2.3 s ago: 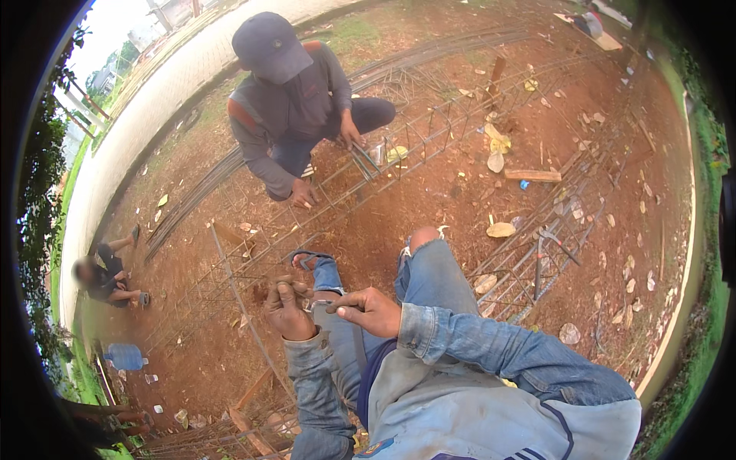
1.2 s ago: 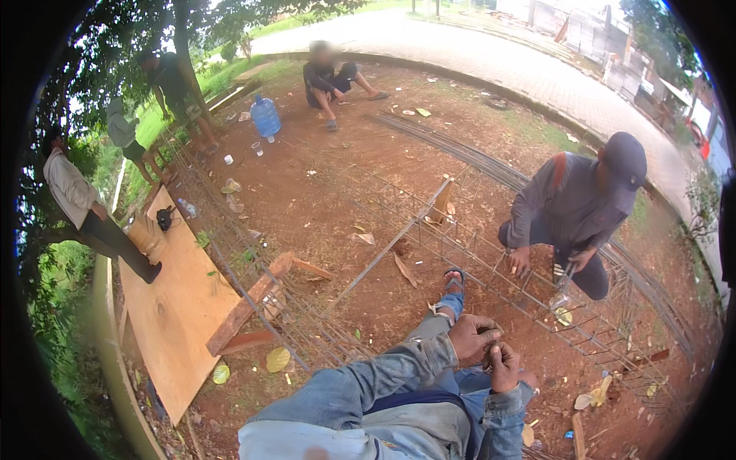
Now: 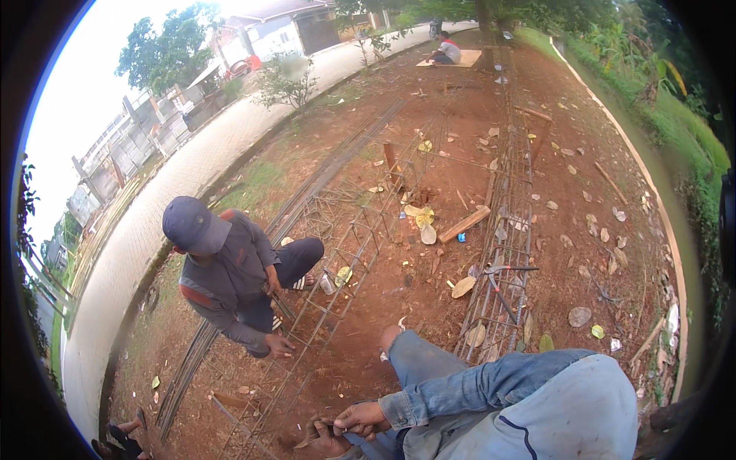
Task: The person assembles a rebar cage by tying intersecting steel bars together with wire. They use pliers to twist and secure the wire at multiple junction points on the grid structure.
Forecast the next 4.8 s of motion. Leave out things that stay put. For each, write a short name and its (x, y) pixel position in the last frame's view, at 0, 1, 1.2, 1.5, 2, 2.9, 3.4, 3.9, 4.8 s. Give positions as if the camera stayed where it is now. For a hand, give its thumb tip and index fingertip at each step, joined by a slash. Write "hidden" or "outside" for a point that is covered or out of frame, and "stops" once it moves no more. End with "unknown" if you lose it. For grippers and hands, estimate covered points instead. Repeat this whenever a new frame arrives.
left hand: (313, 422)/(317, 417) (358, 407)/(359, 407) (363, 402)/(363, 402) (424, 411)/(419, 408) (414, 411)/(410, 417) (373, 387)/(375, 385) (355, 404)/(358, 405) (340, 413)/(345, 415) (355, 404)/(354, 403)
right hand: (335, 424)/(341, 434) (340, 344)/(341, 351) (341, 369)/(341, 372) (376, 376)/(379, 379) (376, 371)/(379, 375) (379, 383)/(379, 385) (368, 407)/(364, 405) (355, 413)/(352, 413) (369, 407)/(365, 404)

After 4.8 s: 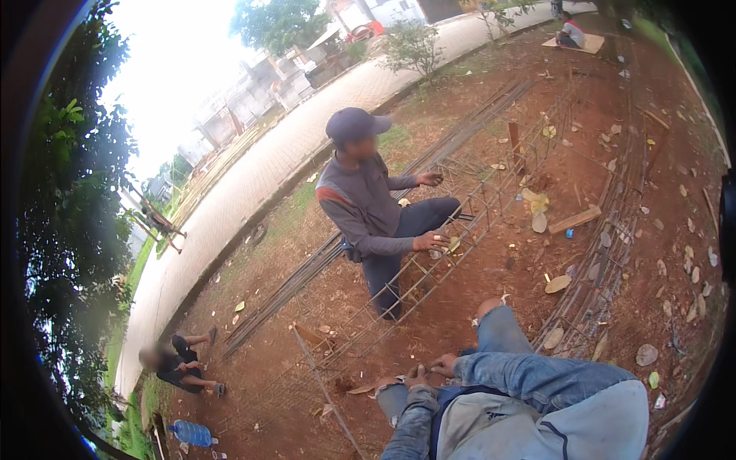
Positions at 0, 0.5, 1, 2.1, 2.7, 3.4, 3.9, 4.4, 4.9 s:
bundle of thin tie wires: hidden hidden hidden (413, 365) (365, 355) (350, 378) (349, 378) (360, 383) (368, 402)
single piece of tie wire: hidden hidden hidden hidden hidden (398, 371) (381, 373) (388, 369) (412, 384)
left hand: (421, 365)/(421, 364) (422, 363)/(421, 361) (423, 356)/(429, 357) (397, 360)/(400, 358) (350, 347)/(352, 345) (363, 372)/(352, 363) (345, 368)/(350, 366) (348, 387)/(357, 369) (386, 393)/(379, 387)
right hand: (432, 371)/(430, 368) (441, 373)/(436, 369) (448, 367)/(445, 365) (423, 366)/(419, 366) (384, 360)/(380, 360) (420, 375)/(408, 371) (404, 371)/(389, 366) (416, 367)/(397, 362) (430, 379)/(419, 377)

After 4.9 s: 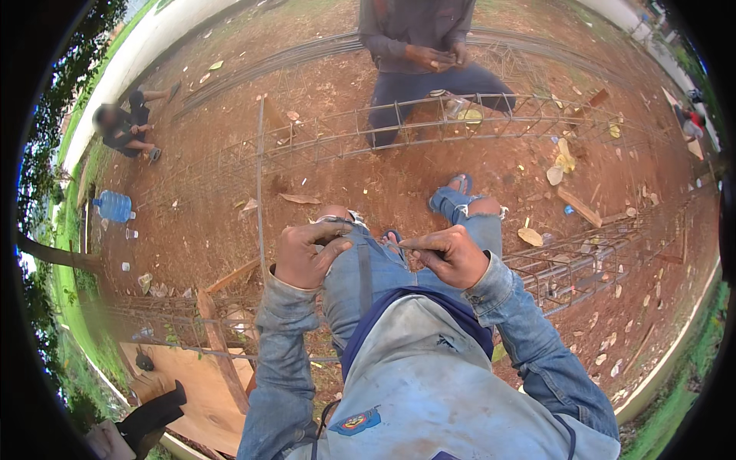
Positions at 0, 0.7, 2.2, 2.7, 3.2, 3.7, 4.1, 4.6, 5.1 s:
bundle of thin tie wires: (322, 242) (298, 201) hidden hidden hidden hidden hidden hidden hidden
single piece of tie wire: (391, 245) (395, 189) (361, 150) (361, 147) (358, 144) (359, 140) (360, 146) stops
left hand: (353, 241)/(347, 226) (305, 194)/(305, 190) (357, 155)/(354, 151) (358, 151)/(355, 151) (356, 140)/(354, 143) (357, 149)/(358, 142) (359, 154)/(359, 152) stops
right hand: (417, 253)/(405, 242) (401, 190)/(399, 188) (365, 152)/(363, 151) (365, 152)/(365, 151) (364, 146)/(360, 146) (365, 148)/(364, 149) (366, 148)/(367, 152) (359, 156)/(359, 154) (376, 147)/(366, 152)

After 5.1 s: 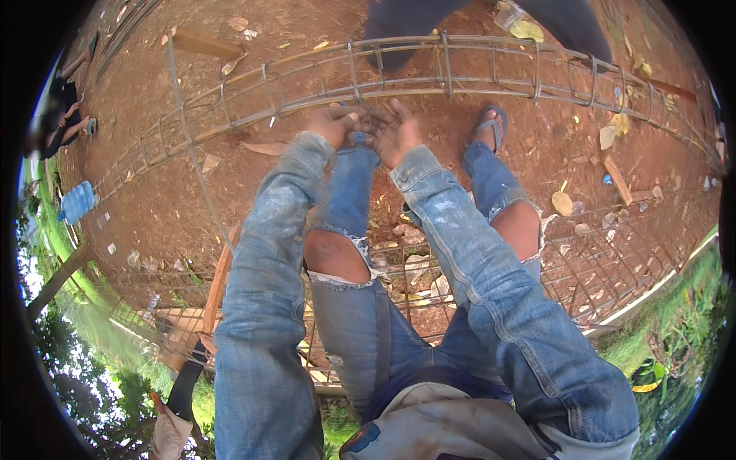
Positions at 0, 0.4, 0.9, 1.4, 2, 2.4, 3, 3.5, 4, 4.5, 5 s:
long-handled steel pliers: hidden hidden hidden (594, 320) (600, 336) (490, 299) (389, 168) (398, 162) (392, 149) (388, 146) (390, 155)
left hand: (358, 116)/(358, 112) (363, 119)/(369, 115) (373, 184)/(381, 173) (339, 232)/(344, 218) (397, 287)/(397, 262) (494, 305)/(498, 283) (406, 165)/(403, 166) (410, 154)/(405, 157) (406, 150)/(397, 145) (412, 142)/(408, 144) (404, 139)/(410, 145)
right hand: (389, 103)/(370, 108) (358, 132)/(366, 116) (543, 288)/(549, 271) (576, 326)/(588, 319) (601, 339)/(601, 331) (489, 315)/(498, 289) (393, 221)/(396, 190) (405, 211)/(399, 189) (398, 193)/(402, 169) (393, 206)/(421, 167) (409, 206)/(392, 198)

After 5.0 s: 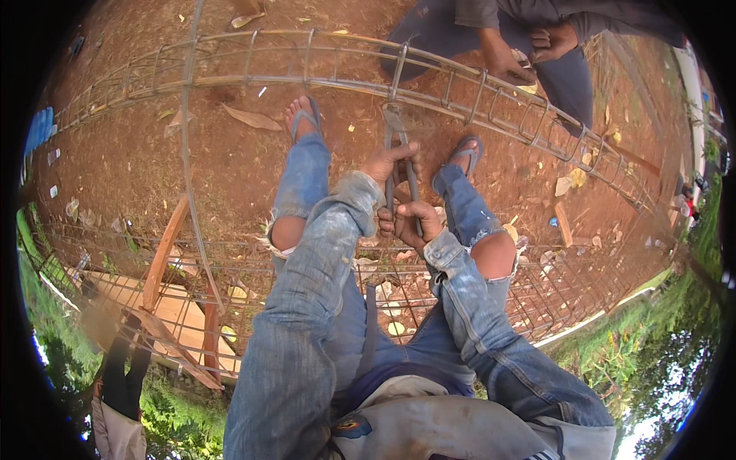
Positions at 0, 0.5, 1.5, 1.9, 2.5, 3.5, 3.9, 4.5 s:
long-handled steel pliers: (399, 159) (394, 149) (393, 153) (387, 156) (404, 169) (445, 304) (444, 364) (438, 363)
bundle of thin tie wires: hidden hidden hidden hidden hidden (407, 353) (406, 396) outside
left hand: (413, 147)/(414, 154) (419, 164)/(395, 147) (414, 160)/(405, 165) (410, 163)/(401, 170) (424, 182)/(413, 179) (422, 354)/(428, 342) (422, 402)/(415, 384) outside
right hand: (404, 210)/(384, 198) (383, 185)/(386, 174) (383, 208)/(384, 195) (372, 218)/(378, 193) (393, 215)/(408, 204) (450, 338)/(460, 335) (439, 379)/(446, 376) (440, 380)/(450, 380)

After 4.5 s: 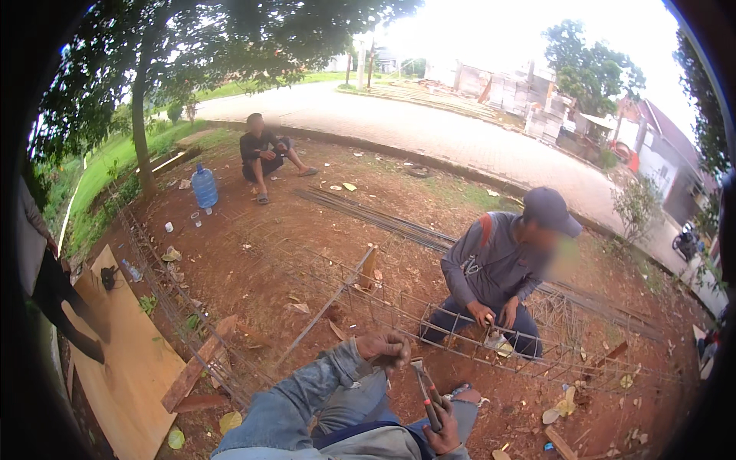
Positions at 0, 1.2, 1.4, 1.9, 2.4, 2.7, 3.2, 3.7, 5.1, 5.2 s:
long-handled steel pliers: (428, 393) outside outside outside outside outside outside outside outside hidden
bundle of thin tie wires: (397, 354) hidden hidden (419, 398) (424, 403) (424, 409) (415, 386) (418, 368) (431, 385) (433, 386)
left hand: (400, 347)/(403, 358) (420, 378)/(423, 380) (425, 390)/(427, 392) (412, 411)/(410, 414) (416, 407)/(412, 413) (420, 409)/(421, 414) (413, 363)/(420, 362) (420, 365)/(426, 363) (428, 396)/(424, 399) (431, 397)/(424, 404)
right hand: (428, 429)/(436, 408) outside outside (425, 401)/(426, 392) (424, 409)/(428, 402) (428, 408)/(433, 397) (427, 395)/(425, 391) (457, 379)/(443, 377) (442, 374)/(440, 378) (444, 373)/(440, 376)

